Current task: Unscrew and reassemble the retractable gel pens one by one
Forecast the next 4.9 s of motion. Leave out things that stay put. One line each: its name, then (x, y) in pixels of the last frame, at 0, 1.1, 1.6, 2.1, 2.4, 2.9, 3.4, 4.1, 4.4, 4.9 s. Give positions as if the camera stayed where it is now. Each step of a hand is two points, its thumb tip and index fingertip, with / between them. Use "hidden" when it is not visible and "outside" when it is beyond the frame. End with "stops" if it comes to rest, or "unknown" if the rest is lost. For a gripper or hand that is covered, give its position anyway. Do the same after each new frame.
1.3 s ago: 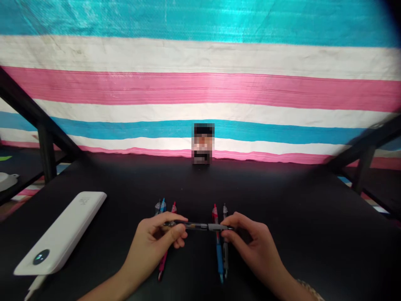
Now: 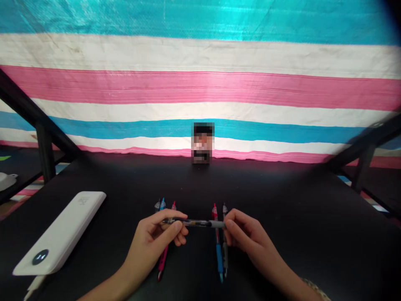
left hand: (181, 221)/(186, 219) (177, 214)/(181, 213) (181, 217)/(183, 218) (184, 222)/(188, 223) (183, 219)/(186, 219) (182, 218)/(185, 218) (182, 219)/(185, 219) (182, 218)/(185, 220) (186, 221)/(187, 221) (179, 211)/(179, 209)
right hand: (224, 218)/(227, 236) (231, 216)/(231, 218) (226, 224)/(228, 225) (225, 227)/(225, 234) (226, 231)/(219, 222) (226, 230)/(221, 219) (226, 229)/(222, 227) (220, 231)/(219, 231) (224, 229)/(224, 244) (216, 243)/(217, 251)

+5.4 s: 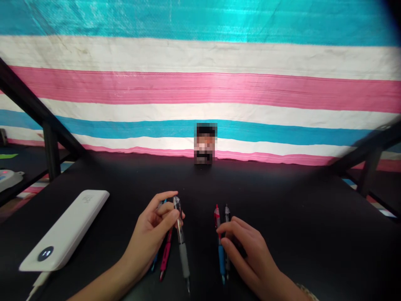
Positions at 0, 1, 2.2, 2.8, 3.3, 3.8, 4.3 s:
gel pen with gray grip: (182, 242) (182, 247) (173, 240) (173, 246) (173, 252) stops
red gel pen with blue grip: (220, 241) (220, 241) (220, 241) (220, 241) (210, 256) (203, 242) (202, 242)
left hand: (179, 207)/(176, 193) (184, 213)/(183, 200) (181, 216)/(185, 203) (188, 228)/(202, 213) (209, 255)/(219, 255) (192, 240)/(208, 236) (198, 242)/(201, 241)
right hand: (225, 238)/(218, 239) (225, 236)/(219, 240) (225, 237)/(219, 242) (238, 227)/(232, 233) (241, 224)/(235, 232) (216, 248)/(221, 260) (219, 239)/(216, 244)

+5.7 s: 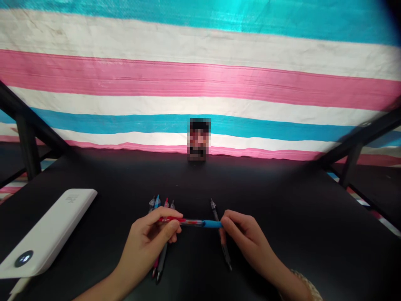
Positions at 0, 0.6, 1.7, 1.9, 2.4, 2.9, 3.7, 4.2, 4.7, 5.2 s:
red gel pen with blue grip: (194, 222) (193, 221) (193, 222) (193, 221) (193, 220) (198, 215) (195, 224) (193, 223) (193, 224) (192, 220)
left hand: (177, 219)/(181, 219) (175, 218)/(180, 218) (176, 218)/(180, 218) (175, 218)/(180, 218) (175, 217)/(179, 217) (167, 208)/(170, 211) (177, 215)/(179, 219) (176, 213)/(177, 218) (181, 217)/(181, 222) (178, 213)/(178, 219)
right hand: (220, 216)/(224, 244) (215, 222)/(219, 230) (218, 216)/(223, 243) (217, 217)/(221, 239) (216, 219)/(220, 228) (236, 217)/(240, 216) (221, 226)/(225, 226) (223, 230)/(221, 234) (219, 230)/(220, 234) (222, 225)/(217, 227)

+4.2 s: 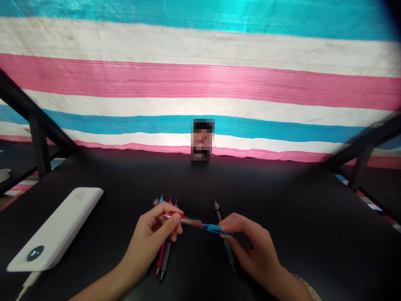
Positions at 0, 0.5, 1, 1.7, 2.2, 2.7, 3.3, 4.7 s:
red gel pen with blue grip: (197, 223) (197, 225) (196, 221) (195, 220) (194, 223) (196, 228) (195, 229) (178, 232)
left hand: (180, 213)/(181, 218) (185, 217)/(185, 222) (182, 213)/(182, 219) (181, 212)/(182, 219) (181, 213)/(183, 220) (183, 221)/(185, 222) (183, 222)/(185, 224) (181, 206)/(179, 195)
right hand: (227, 231)/(225, 235) (223, 231)/(224, 236) (225, 227)/(221, 228) (222, 225)/(221, 227) (217, 231)/(217, 230) (221, 227)/(230, 250) (215, 229)/(216, 258) (220, 225)/(214, 237)

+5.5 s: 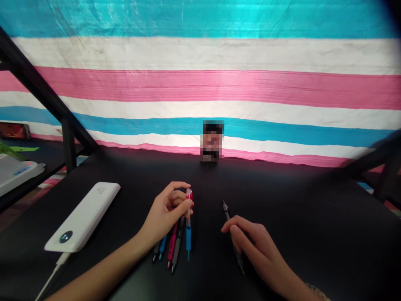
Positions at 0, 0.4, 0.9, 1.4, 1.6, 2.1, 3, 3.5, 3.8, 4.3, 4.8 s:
red gel pen with blue grip: (189, 224) (188, 228) (184, 243) (185, 241) stops
gel pen with gray grip: (233, 237) (233, 237) (232, 233) (222, 224) (217, 232) (211, 230) (211, 215) stops
left hand: (193, 199)/(191, 189) (191, 205)/(192, 192) (189, 215)/(197, 201) (197, 229)/(221, 219) (196, 233)/(219, 226) (199, 232)/(205, 238) (188, 213)/(195, 209) stops
right hand: (229, 225)/(223, 236) (231, 221)/(226, 233) (230, 233)/(246, 241) (231, 230)/(225, 233) (225, 235)/(217, 234) (229, 228)/(224, 231) (239, 211)/(240, 235) (236, 213)/(242, 231) (236, 214)/(238, 233) (237, 212)/(240, 234) (235, 213)/(236, 228)

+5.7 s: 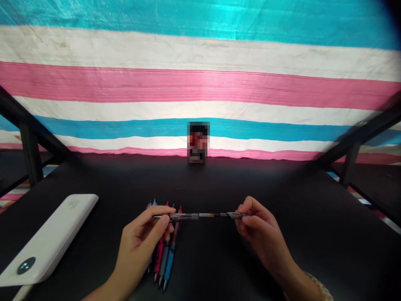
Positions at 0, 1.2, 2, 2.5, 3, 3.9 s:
gel pen with gray grip: (200, 216) (200, 215) (197, 220) (197, 220) (196, 219) (196, 223)
left hand: (168, 216)/(173, 214) (170, 216)/(177, 215) (179, 220)/(184, 218) stops
right hand: (242, 218)/(245, 216) (236, 220)/(240, 221) (224, 220)/(219, 216) (222, 222)/(220, 214) (221, 223)/(220, 214) (222, 228)/(225, 239)

